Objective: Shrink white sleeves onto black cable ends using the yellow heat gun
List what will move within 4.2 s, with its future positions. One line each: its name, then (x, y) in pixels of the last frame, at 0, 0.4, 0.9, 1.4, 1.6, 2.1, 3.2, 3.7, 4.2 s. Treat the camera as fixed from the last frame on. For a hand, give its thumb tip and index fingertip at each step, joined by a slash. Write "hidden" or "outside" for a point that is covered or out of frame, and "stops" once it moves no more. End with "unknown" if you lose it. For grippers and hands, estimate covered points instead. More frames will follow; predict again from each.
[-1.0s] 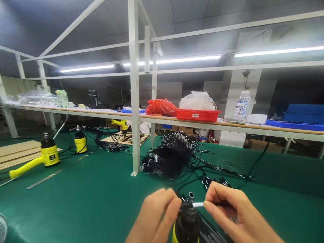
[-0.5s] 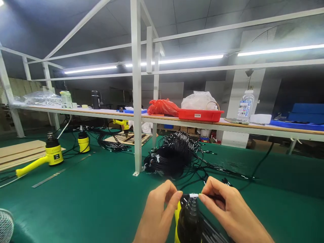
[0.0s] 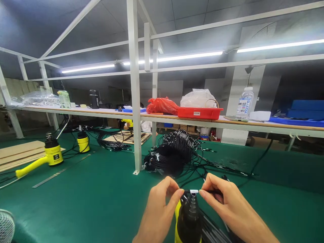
left hand: (182, 187)/(180, 199) (182, 188)/(181, 197) (180, 181)/(178, 197) (180, 187)/(181, 196) (181, 189)/(182, 196) (182, 186)/(182, 194) (174, 185)/(170, 190) (173, 184)/(169, 192) (172, 192)/(175, 195)
right hand: (200, 188)/(208, 199) (201, 189)/(209, 201) (203, 191)/(206, 205) (203, 191)/(206, 202) (204, 192)/(204, 202) (203, 191)/(205, 203) (205, 208)/(206, 206) (212, 185)/(210, 190) (210, 198)/(223, 220)

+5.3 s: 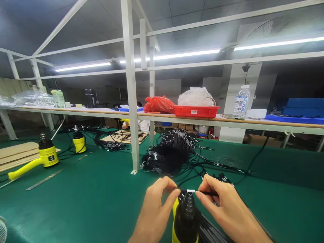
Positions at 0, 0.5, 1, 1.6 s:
left hand: (178, 188)/(177, 198) (177, 183)/(177, 197) (180, 186)/(181, 195) (177, 186)/(180, 192)

